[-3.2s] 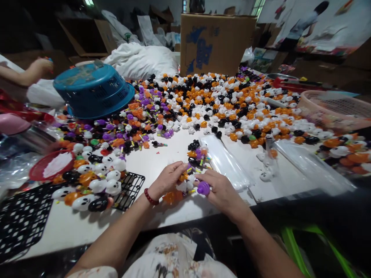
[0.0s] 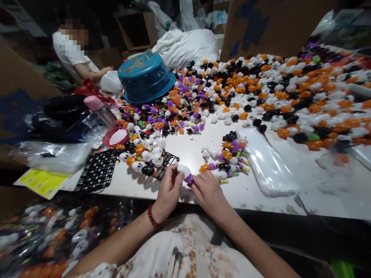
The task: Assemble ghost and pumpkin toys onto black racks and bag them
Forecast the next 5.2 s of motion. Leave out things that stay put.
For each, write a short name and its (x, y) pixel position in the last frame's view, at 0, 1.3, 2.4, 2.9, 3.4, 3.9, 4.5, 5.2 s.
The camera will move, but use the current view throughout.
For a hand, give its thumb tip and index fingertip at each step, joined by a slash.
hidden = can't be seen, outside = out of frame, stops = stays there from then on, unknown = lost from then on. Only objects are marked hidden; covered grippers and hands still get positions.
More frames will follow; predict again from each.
purple toy base: (189, 178) (171, 159) hidden hidden hidden hidden hidden hidden
white ghost head: (183, 170) (171, 152) hidden hidden hidden hidden hidden hidden
white ghost toy: (205, 153) (205, 153) (205, 153) (190, 148) (174, 150) (171, 143) (168, 146) hidden
orange pumpkin toy with purple base: (205, 168) (205, 168) (205, 168) hidden hidden hidden hidden (200, 153)
left hand: (182, 172)/(182, 170) (155, 166)/(163, 159) (163, 162)/(168, 150) (162, 159)/(170, 151) (159, 158)/(167, 150) (158, 157)/(167, 148) (162, 156)/(168, 145) (158, 189)/(163, 181)
right hand: (193, 183)/(192, 186) (165, 160)/(166, 158) (179, 159)/(179, 158) (196, 156)/(197, 155) (174, 156)/(174, 154) (169, 153)/(168, 151) (171, 156)/(169, 153) (209, 157)/(208, 156)

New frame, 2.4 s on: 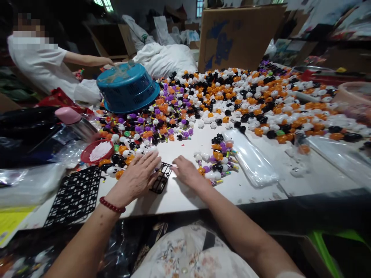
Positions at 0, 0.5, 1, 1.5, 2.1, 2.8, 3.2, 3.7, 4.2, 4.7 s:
white ghost toy: (198, 158) (183, 155) (168, 158) (163, 152) (160, 156) hidden hidden hidden hidden hidden
orange pumpkin toy with purple base: (202, 171) hidden hidden hidden hidden (193, 159) (157, 176) (161, 180) (157, 182) (153, 181)
left hand: (159, 173)/(162, 160) (158, 169)/(164, 160) (154, 169)/(162, 159) (153, 168)/(161, 158) (157, 167)/(162, 154) (155, 203)/(159, 193) (156, 200)/(161, 188) (156, 199)/(162, 189) (156, 198)/(161, 191) (164, 187)/(157, 191)
right hand: (173, 167)/(174, 166) (189, 162)/(190, 161) (168, 165)/(167, 162) (162, 162)/(161, 160) (165, 165)/(162, 162) (203, 161)/(202, 160) (159, 186)/(159, 184) (161, 189)/(161, 186) (161, 189)/(158, 188) (214, 186)/(212, 185)

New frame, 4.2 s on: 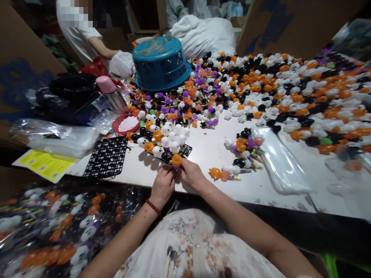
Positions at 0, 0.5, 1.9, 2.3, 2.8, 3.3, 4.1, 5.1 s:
orange pumpkin toy: (215, 174) (215, 172) (180, 152) (180, 150) (179, 150) hidden hidden hidden
white ghost toy: (235, 170) (235, 170) (235, 170) (230, 161) (224, 151) (202, 149) (192, 141) (192, 143)
left hand: (174, 175)/(179, 170) (182, 167)/(174, 169) (179, 166)/(178, 166) (179, 166)/(176, 167) (176, 173)/(173, 169) (185, 157)/(191, 142) (185, 153)/(190, 140) (193, 153)/(194, 139)
right hand: (179, 168)/(176, 167) (233, 177)/(231, 176) (181, 160)/(177, 158) (221, 166)/(218, 162) (222, 162)/(216, 165) (189, 154)/(190, 152) (187, 151)/(185, 149) (187, 153)/(184, 151)

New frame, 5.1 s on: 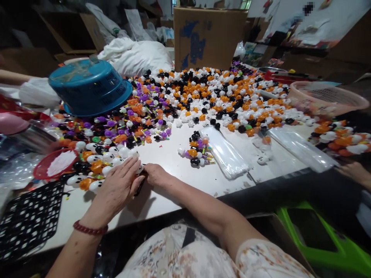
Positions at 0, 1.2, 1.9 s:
black ghost toy: (195, 161) (149, 155) (144, 155)
right hand: (143, 177)/(140, 175) (142, 166)/(144, 165) (145, 165)/(143, 163)

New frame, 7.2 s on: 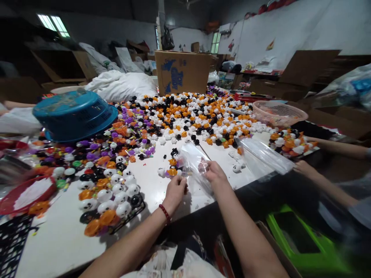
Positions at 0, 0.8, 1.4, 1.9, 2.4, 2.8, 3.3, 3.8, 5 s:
clear plastic bag: (196, 166) (158, 154) (105, 129) (102, 144) (112, 150) (116, 151) (124, 150) (124, 151) (115, 149)
orange pumpkin toy with purple base: (93, 228) (93, 228) (93, 228) (93, 228) (89, 235) (87, 234) (88, 238) (92, 243) (90, 239)
orange pumpkin toy: (108, 218) (108, 218) (108, 218) (108, 218) (106, 225) (104, 225) (105, 231) (109, 234) (106, 231)
black ghost toy: (136, 201) (136, 201) (136, 201) (136, 201) (135, 207) (135, 209) (139, 217) (140, 218) (137, 215)
left hand: (186, 178)/(184, 185) (125, 120)/(128, 120) (56, 151)/(55, 158) (66, 173)/(77, 179) (100, 194)/(95, 196) (100, 192)/(102, 190) unknown

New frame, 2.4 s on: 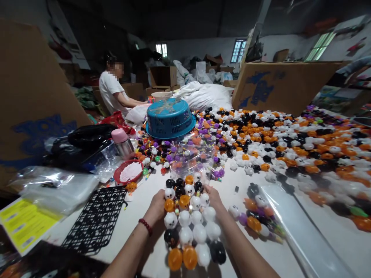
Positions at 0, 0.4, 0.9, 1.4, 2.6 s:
black rack with toys: (190, 220) (194, 227) (194, 231) stops
clear plastic bag: (192, 158) (197, 162) (203, 163) (202, 162) (200, 161)
orange pumpkin toy with purple base: (175, 259) (178, 263) (179, 269) (177, 274) (176, 266)
orange pumpkin toy: (190, 257) (193, 264) (194, 273) (194, 277) (191, 269)
black ghost toy: (217, 252) (223, 262) (226, 276) (226, 277) (223, 271)
left hand: (175, 200)/(171, 199) (180, 201)/(178, 197) unknown
right hand: (200, 186)/(199, 191) (204, 189)/(200, 192) (206, 194)/(204, 195) (213, 207)/(212, 204) (214, 180)/(213, 184)

